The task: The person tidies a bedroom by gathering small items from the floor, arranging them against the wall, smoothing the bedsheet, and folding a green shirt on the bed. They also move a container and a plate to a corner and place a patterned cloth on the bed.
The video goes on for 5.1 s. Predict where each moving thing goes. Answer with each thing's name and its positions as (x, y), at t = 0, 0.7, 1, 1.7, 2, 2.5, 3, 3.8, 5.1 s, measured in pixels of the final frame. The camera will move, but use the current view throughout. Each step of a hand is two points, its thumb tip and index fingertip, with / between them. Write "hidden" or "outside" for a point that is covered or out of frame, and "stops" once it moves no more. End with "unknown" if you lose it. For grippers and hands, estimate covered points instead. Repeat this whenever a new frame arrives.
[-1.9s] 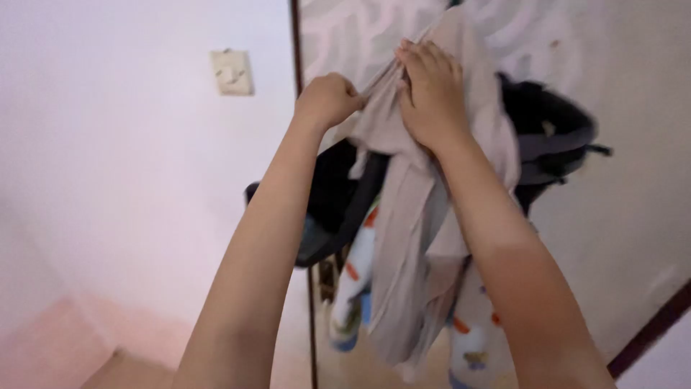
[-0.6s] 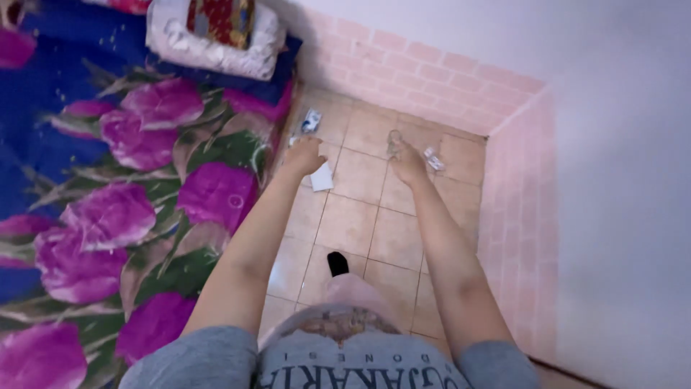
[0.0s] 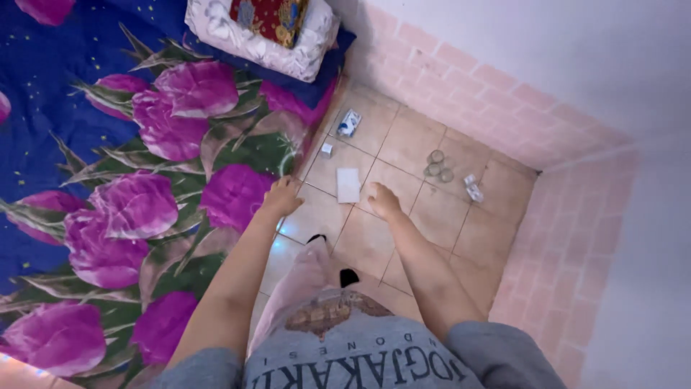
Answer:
white case with blue floral cover: (348, 185) (348, 185) (348, 185) (353, 179) (354, 173) (355, 179) (364, 151) (368, 105) (371, 91)
left hand: (303, 202)/(300, 182) (315, 166)/(313, 152) (336, 154)/(335, 145) (350, 177)/(349, 183) (361, 169)/(356, 168) (350, 179)/(345, 180) (352, 145)/(353, 152) (350, 102)/(350, 94) (355, 129)/(347, 124)
right hand: (367, 200)/(371, 184) (366, 174)/(372, 162) (362, 167)/(370, 155) (355, 185)/(354, 187) (366, 176)/(362, 174) (358, 187)/(369, 184) (374, 168)/(374, 164) (378, 117)/(384, 106) (353, 131)/(356, 117)

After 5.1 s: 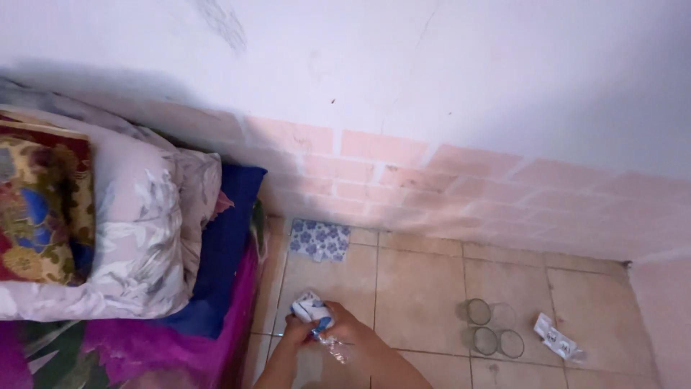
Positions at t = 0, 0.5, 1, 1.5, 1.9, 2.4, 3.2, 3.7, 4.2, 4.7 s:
blue and white tissue pack: (312, 313) (318, 308) (323, 233) (332, 226) (314, 255) stops
small green and white box: outside outside outside outside outside outside (277, 373) (346, 275) (369, 236) (372, 242)
left hand: (322, 318)/(305, 307) (305, 292)/(293, 284) (305, 235)/(295, 226) (313, 240)/(308, 223) (307, 263)/(294, 241) (281, 326)/(273, 318) (271, 340)/(290, 349) (339, 255)/(349, 267) (356, 226)/(366, 237) (359, 241)/(358, 239)
right hand: (317, 339)/(318, 299) (330, 330)/(331, 290) (338, 252)/(346, 225) (343, 252)/(350, 227) (331, 281)/(335, 248) (294, 347)/(292, 309) (274, 372)/(275, 363) (347, 284)/(346, 262) (369, 251)/(367, 233) (377, 262)/(386, 238)

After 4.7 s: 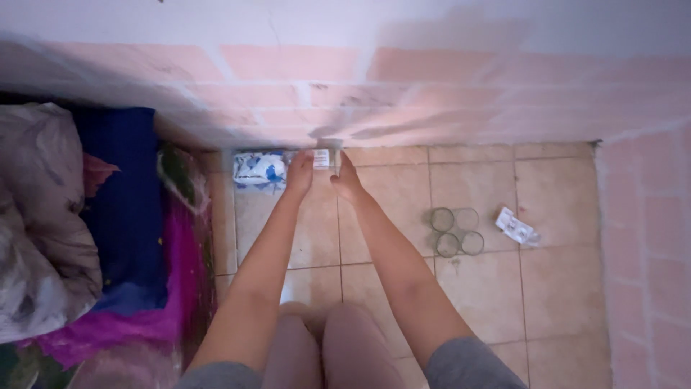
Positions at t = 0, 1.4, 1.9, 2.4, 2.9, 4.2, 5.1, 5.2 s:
small green and white box: (321, 160) (328, 200) stops
clear drinking glass: (441, 219) (441, 219) (430, 243) (393, 202) (347, 196) (397, 201) stops
frosted drinking glass: (465, 219) (465, 219) (465, 219) (465, 219) (465, 219) (460, 253) (408, 182) (408, 182)
left hand: (310, 154)/(310, 150) (401, 235)/(416, 217) (398, 241)/(415, 225) (373, 209)/(372, 180) (332, 197)/(319, 176) (422, 237)/(437, 232) (387, 193)/(393, 169) (387, 189)/(394, 168)
right hand: (333, 175)/(341, 147) (435, 246)/(450, 221) (426, 248)/(437, 220) (426, 245)/(443, 223) (430, 250)/(450, 228) (429, 280)/(450, 253) (412, 211)/(418, 185) (412, 212)/(418, 186)

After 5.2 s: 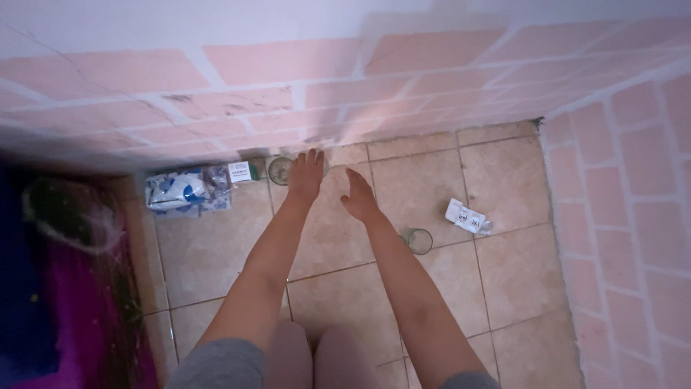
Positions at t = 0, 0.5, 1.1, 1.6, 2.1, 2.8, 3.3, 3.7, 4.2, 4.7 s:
frosted drinking glass: (308, 163) (303, 197) stops
clear drinking glass: (419, 241) (419, 241) (395, 303) (406, 260) (346, 177) (334, 178) (338, 189) stops
clear drinking glass: (403, 243) (403, 243) (403, 243) (403, 243) (403, 243) (403, 243) (396, 304) (389, 264) (386, 174) (377, 178)
left hand: (315, 175)/(319, 152) (331, 186)/(335, 162) (358, 276)/(379, 252) (363, 242)/(384, 219) (333, 193)/(334, 161) (331, 186)/(333, 157) (353, 289)/(379, 260) (348, 254)/(364, 231) (361, 188)/(365, 161) (358, 192)/(358, 161)
right hand: (344, 198)/(349, 169) (369, 216)/(377, 190) (390, 278)/(403, 266) (385, 253)/(399, 242) (362, 206)/(373, 187) (375, 225)/(388, 208) (389, 264)/(404, 247) (387, 259)/(401, 241) (379, 213)/(391, 194) (387, 230)/(400, 211)

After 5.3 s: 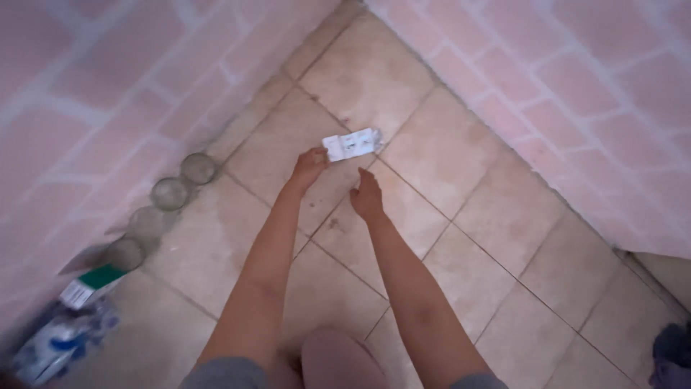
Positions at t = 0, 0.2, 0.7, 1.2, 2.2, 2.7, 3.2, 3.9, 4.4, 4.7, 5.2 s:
white labelled medicine packet: (352, 144) (356, 138) (310, 135) (179, 177) (44, 146) stops
left hand: (328, 164)/(324, 148) (337, 156)/(335, 145) (281, 151)/(287, 146) (182, 194)/(182, 186) (200, 229)/(159, 212) (235, 280)/(187, 260) (233, 319)/(182, 298) outside unknown
right hand: (355, 190)/(362, 168) (366, 197)/(377, 176) (336, 162)/(351, 149) (245, 158)/(255, 138) (242, 171)/(248, 135) (283, 221)/(288, 178) (306, 279)/(308, 227) outside unknown

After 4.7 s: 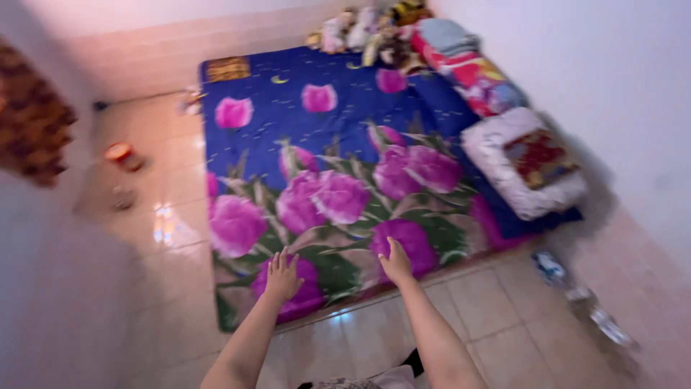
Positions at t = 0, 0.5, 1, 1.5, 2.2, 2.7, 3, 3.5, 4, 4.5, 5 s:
blue bedsheet with pink tulips: (335, 178) (335, 178) (335, 178) (335, 178) (335, 178) (322, 197) (323, 195) (327, 207) (319, 220) (316, 216) (307, 215)
left hand: (304, 280)/(297, 251) (225, 309)/(212, 283) (194, 319)/(187, 292) (189, 317)/(191, 292) (244, 305)/(245, 288) (239, 274)/(231, 272) (232, 275)/(230, 279) (225, 286)/(222, 286) (246, 301)/(251, 288) (245, 297)/(250, 293) (250, 304)/(246, 296)
right hand: (377, 251)/(388, 230) (303, 265)/(310, 242) (261, 277)/(272, 255) (241, 293)/(255, 272) (275, 305)/(282, 289) (307, 294)/(325, 299) (322, 298)/(323, 305) (318, 310)/(320, 314) (270, 307)/(271, 296) (268, 299)/(269, 297) (252, 307)/(253, 301)

